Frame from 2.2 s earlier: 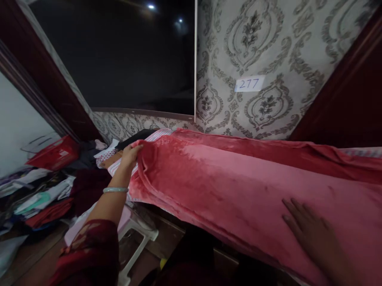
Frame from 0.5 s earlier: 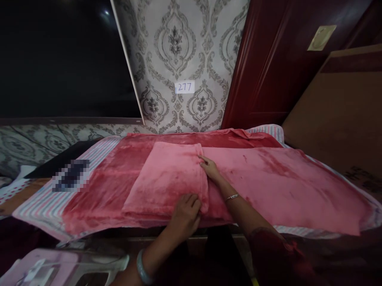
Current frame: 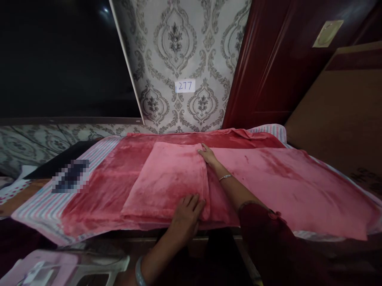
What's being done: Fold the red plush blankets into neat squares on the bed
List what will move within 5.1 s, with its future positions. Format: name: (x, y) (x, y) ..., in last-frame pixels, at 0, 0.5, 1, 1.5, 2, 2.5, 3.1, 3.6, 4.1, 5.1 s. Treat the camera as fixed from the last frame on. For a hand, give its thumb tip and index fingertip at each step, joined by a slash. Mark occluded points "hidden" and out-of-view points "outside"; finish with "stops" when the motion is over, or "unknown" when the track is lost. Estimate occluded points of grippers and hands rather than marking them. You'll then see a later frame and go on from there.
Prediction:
pink-red plush blanket: (230, 187) (229, 182) (231, 178) (234, 179) (234, 181) (238, 179) (242, 178) (241, 181) (233, 182) (224, 176)
left hand: (194, 219)/(204, 202) (184, 181)/(190, 172) (170, 153)/(168, 148) (171, 153)/(168, 147) (172, 152)/(168, 148) (173, 152)/(169, 147) (173, 151)/(169, 146) (172, 150)/(169, 146) (168, 169)/(167, 159) (148, 177)/(149, 173)
right hand: (198, 150)/(198, 142) (199, 147)/(204, 141) (202, 154)/(199, 144) (200, 147)/(202, 142) (204, 149)/(202, 149) (205, 147)/(203, 147) (203, 149)/(205, 145) (204, 157)/(207, 149) (202, 186)/(206, 166) (193, 181)/(189, 176)

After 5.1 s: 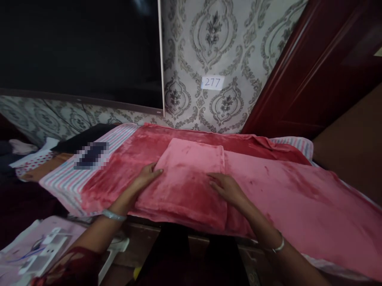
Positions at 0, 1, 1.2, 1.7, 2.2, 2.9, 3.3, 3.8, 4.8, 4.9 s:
pink-red plush blanket: (245, 183) (218, 179) (214, 181) (191, 169) (185, 181) (193, 186) (186, 175) (196, 178) (198, 177) (195, 179)
left hand: (164, 169)/(163, 164) (153, 195)/(152, 192) (151, 194)/(152, 192) (101, 168)/(98, 166) (97, 179)/(85, 175) (160, 193)/(161, 177) (156, 187)/(157, 173) (199, 180)/(200, 168) (204, 160)/(204, 152) (204, 161)/(203, 154)

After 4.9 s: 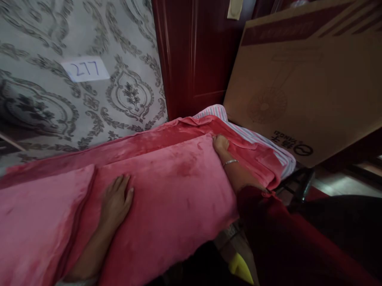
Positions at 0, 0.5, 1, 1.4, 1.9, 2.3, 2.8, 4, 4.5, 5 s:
pink-red plush blanket: (128, 218) (138, 204) (136, 204) (137, 206) (141, 203) (141, 207) (141, 205) (116, 225) (85, 250) (64, 267)
left hand: (130, 189)/(129, 176) (134, 185)/(129, 175) (134, 184)/(130, 174) (133, 184)/(129, 174) (134, 184)/(130, 173) (133, 185)/(131, 174) (132, 184)/(129, 174) (239, 211)/(243, 189) (204, 233)/(191, 194) outside/(140, 267)
right hand: (212, 137)/(214, 139) (222, 152)/(224, 153) (227, 156)/(228, 157) (232, 163)/(234, 163) (253, 185)/(250, 172) (261, 200)/(262, 201) (266, 200)/(265, 191) (231, 153)/(228, 147) (187, 142)/(188, 132) (134, 185)/(131, 173)

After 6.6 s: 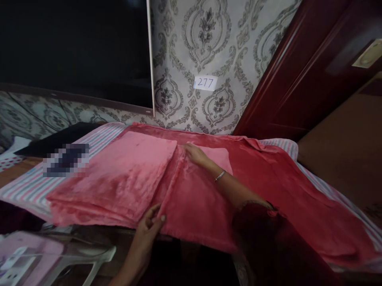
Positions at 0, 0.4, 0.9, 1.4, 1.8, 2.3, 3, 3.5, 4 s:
pink-red plush blanket: (158, 183) (160, 178) (158, 175) (158, 178) (156, 170) (156, 169) (156, 167) (156, 167) (159, 177)
left hand: (167, 213)/(164, 204) (179, 195)/(180, 185) (195, 181)/(195, 169) (188, 146)/(185, 147) (185, 144)/(182, 145) (185, 146)/(182, 146) (185, 147)/(185, 139) (185, 147)/(184, 141) (181, 158)/(181, 149)
right hand: (189, 152)/(179, 147) (214, 160)/(212, 152) (209, 174)/(210, 163) (227, 152)/(224, 145) (224, 149)/(223, 152) stops

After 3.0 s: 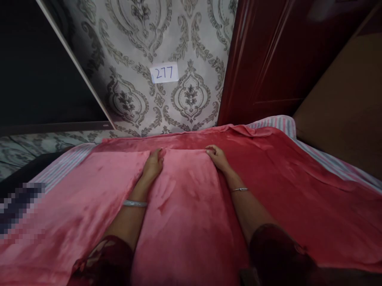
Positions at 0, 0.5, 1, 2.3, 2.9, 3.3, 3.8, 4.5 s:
pink-red plush blanket: (125, 195) (125, 195) (129, 208) (126, 203) (121, 203) (125, 200) stops
left hand: (161, 159)/(160, 149) (160, 159)/(159, 151) (153, 177)/(154, 164) (172, 189)/(169, 171) (165, 162)/(159, 154) (158, 158)/(157, 150) (158, 158)/(156, 150) (169, 158)/(168, 147)
right hand: (207, 151)/(205, 149) (207, 151)/(205, 150) (208, 152)/(206, 152) (208, 152)/(206, 152) (207, 152)/(205, 152) (207, 151)/(204, 152) (199, 150)/(197, 144) (190, 165)/(192, 152)

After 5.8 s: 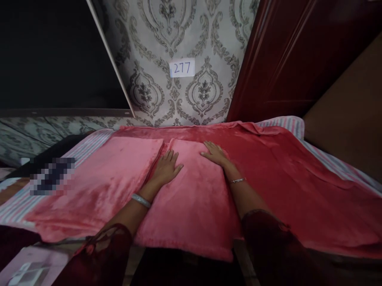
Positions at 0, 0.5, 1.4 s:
left hand: (181, 166)/(177, 154) (183, 165)/(178, 153) (179, 201)/(179, 183)
right hand: (199, 153)/(202, 143) (200, 175)/(205, 159) (202, 179)/(206, 164)

